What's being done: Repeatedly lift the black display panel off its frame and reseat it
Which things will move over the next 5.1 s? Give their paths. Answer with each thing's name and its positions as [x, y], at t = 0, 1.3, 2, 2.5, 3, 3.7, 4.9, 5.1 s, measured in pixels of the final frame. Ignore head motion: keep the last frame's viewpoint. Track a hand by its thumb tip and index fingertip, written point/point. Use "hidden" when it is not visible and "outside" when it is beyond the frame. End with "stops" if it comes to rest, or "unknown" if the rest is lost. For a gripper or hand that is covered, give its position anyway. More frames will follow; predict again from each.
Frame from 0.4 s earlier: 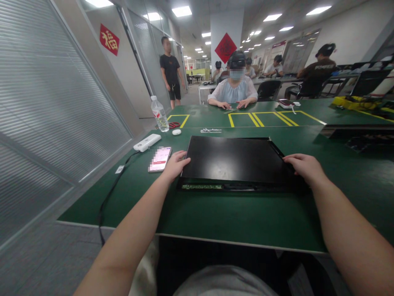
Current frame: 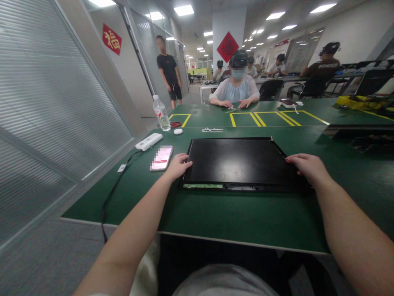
left hand: [192, 163]/[193, 159] [193, 165]/[192, 160] [193, 165]/[192, 160] [188, 163]/[188, 158] [186, 164]/[188, 161] [189, 158]/[188, 152] [194, 153]/[190, 150] [195, 154]/[192, 152]
right hand: [287, 159]/[286, 160] [287, 160]/[287, 160] [286, 160]/[286, 163] [290, 159]/[287, 159] [280, 165]/[281, 161] stops

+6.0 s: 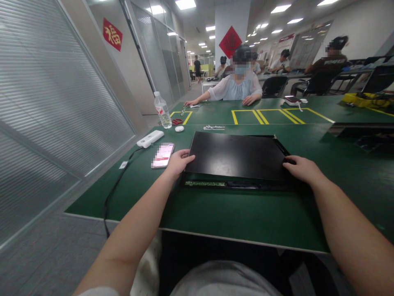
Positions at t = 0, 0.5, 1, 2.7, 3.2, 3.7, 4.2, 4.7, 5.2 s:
black display panel: [238, 155] [238, 151] [238, 144] hidden hidden [328, 148] stops
left hand: [197, 157]/[194, 151] [195, 152]/[194, 144] [184, 148]/[183, 140] [187, 163]/[192, 156] stops
right hand: [283, 163]/[284, 159] [284, 158]/[291, 154] [301, 149]/[295, 148] unknown

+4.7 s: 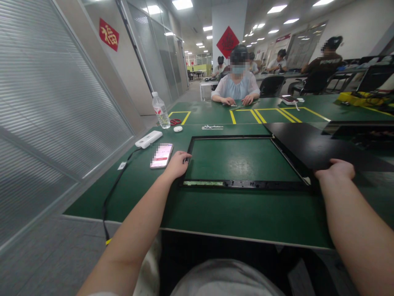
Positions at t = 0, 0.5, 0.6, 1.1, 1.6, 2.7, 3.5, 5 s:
black display panel: [324, 146] [323, 145] [323, 145] [323, 141] [285, 139] [237, 148] [233, 149] [236, 154]
left hand: [186, 162]/[192, 158] [186, 162]/[192, 158] [186, 162]/[192, 158] [186, 162]/[192, 158] [186, 151]/[187, 148] [174, 145]/[179, 138] [183, 151]/[187, 139] [191, 158]/[193, 149]
right hand: [327, 159]/[333, 157] [325, 157]/[333, 156] [326, 159]/[333, 157] [330, 153]/[336, 152] [330, 146]/[335, 146] [293, 148]/[285, 145] [295, 151]/[293, 149] unknown

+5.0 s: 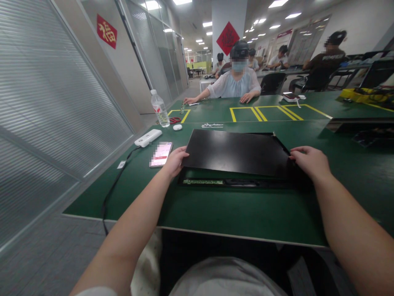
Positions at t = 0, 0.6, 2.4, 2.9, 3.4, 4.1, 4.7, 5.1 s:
left hand: [190, 156]/[192, 148] [191, 159]/[192, 150] [193, 159]/[194, 150] [193, 158]/[195, 148] [193, 155]/[191, 148] [194, 162]/[193, 157] stops

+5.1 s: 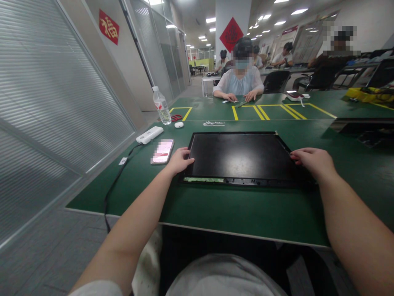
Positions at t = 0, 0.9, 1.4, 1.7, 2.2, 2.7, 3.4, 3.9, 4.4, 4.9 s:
left hand: [194, 161]/[194, 155] [199, 176]/[204, 165] [197, 176]/[203, 164] [197, 175]/[203, 163] [198, 173]/[202, 159] [189, 158]/[187, 153] [187, 158]/[191, 157] [190, 153]/[193, 148] [191, 151]/[191, 146] [193, 152]/[189, 143]

